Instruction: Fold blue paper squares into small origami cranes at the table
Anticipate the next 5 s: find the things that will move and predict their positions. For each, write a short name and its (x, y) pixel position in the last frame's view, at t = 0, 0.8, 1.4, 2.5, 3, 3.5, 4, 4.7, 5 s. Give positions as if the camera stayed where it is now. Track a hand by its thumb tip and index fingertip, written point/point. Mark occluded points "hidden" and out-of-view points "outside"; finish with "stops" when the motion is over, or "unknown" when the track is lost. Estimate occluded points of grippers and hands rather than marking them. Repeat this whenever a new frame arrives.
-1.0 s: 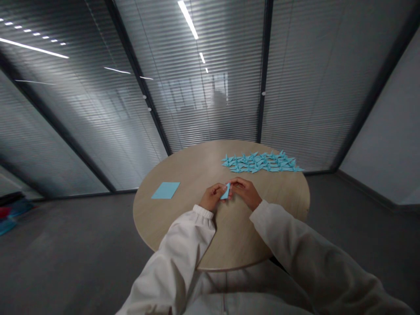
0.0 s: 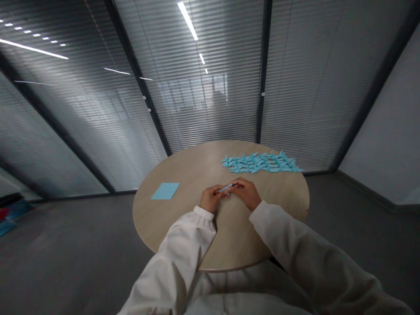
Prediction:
left hand: (230, 192)/(230, 190) (232, 195)/(230, 195) (227, 189)/(225, 189) (228, 191)/(225, 191) (223, 186)/(220, 186) (220, 184)/(216, 184) (222, 187)/(222, 184) (223, 188)/(225, 185) (227, 188)/(229, 186)
right hand: (229, 188)/(228, 187) (232, 184)/(230, 186) (230, 187)/(229, 186) (229, 188)/(230, 191) (226, 194)/(227, 191) (226, 198)/(224, 181) (225, 195)/(224, 194) (224, 197)/(225, 198) (231, 186)/(230, 187)

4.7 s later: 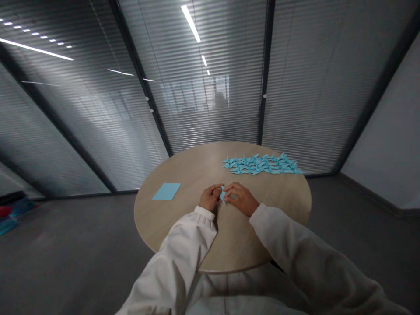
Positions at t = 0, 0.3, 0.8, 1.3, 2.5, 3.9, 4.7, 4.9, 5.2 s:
left hand: (223, 189)/(225, 186) (228, 190)/(229, 187) (229, 192)/(227, 188) (227, 190)/(225, 189) (223, 183)/(224, 184) (232, 197)/(227, 188) (228, 190)/(230, 190) stops
right hand: (225, 198)/(225, 199) (232, 187)/(230, 189) (230, 187)/(233, 183) (227, 193)/(230, 195) (231, 189)/(228, 189) (229, 193)/(228, 189) (234, 190)/(230, 188) (231, 191)/(232, 186) (231, 192)/(233, 194)

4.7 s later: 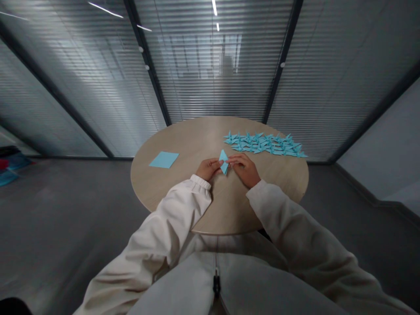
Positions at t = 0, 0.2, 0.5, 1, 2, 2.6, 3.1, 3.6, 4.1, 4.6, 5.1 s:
left hand: (226, 163)/(227, 163) (226, 163)/(224, 163) (228, 164)/(224, 165) (229, 165)/(225, 167) (236, 175)/(232, 176) (229, 164)/(225, 169) (219, 156)/(215, 163) (224, 161)/(222, 161) (226, 163)/(222, 163) stops
right hand: (232, 164)/(227, 162) (228, 164)/(230, 160) (229, 165)/(230, 168) (229, 165)/(230, 169) (230, 165)/(234, 171) (237, 158)/(236, 164) (234, 159)/(233, 164) (235, 159)/(232, 159) (226, 169)/(225, 166) stops

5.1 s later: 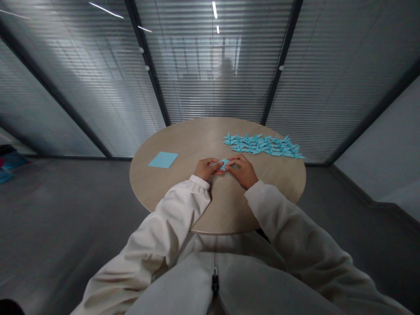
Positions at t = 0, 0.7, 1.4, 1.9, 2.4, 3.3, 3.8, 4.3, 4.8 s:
right hand: (227, 166)/(226, 166) (227, 166)/(226, 167) (229, 166)/(234, 161) (228, 168)/(232, 158) (229, 168)/(231, 158) (229, 165)/(225, 162) stops

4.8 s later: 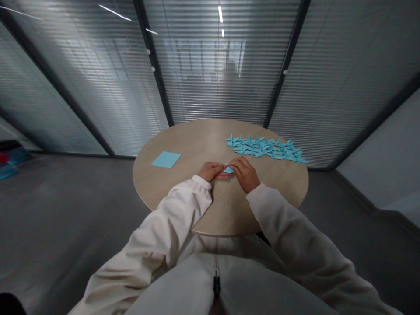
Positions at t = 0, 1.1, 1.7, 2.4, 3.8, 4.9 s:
left hand: (229, 167)/(229, 168) (231, 166)/(228, 168) (230, 167)/(229, 169) (230, 167)/(228, 167) (227, 164)/(227, 165) (224, 157)/(225, 161)

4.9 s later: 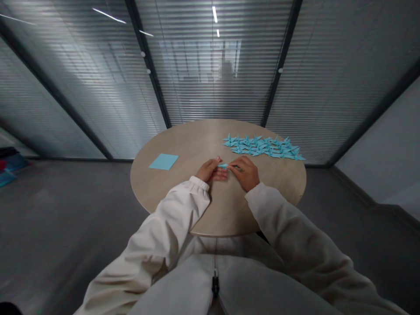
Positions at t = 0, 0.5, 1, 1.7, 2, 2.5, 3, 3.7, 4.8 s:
left hand: (221, 158)/(223, 162) (226, 167)/(224, 164) (228, 171)/(227, 167) (226, 168)/(227, 168) (224, 168)/(225, 167) (223, 165)/(223, 165) (226, 166)/(226, 163) stops

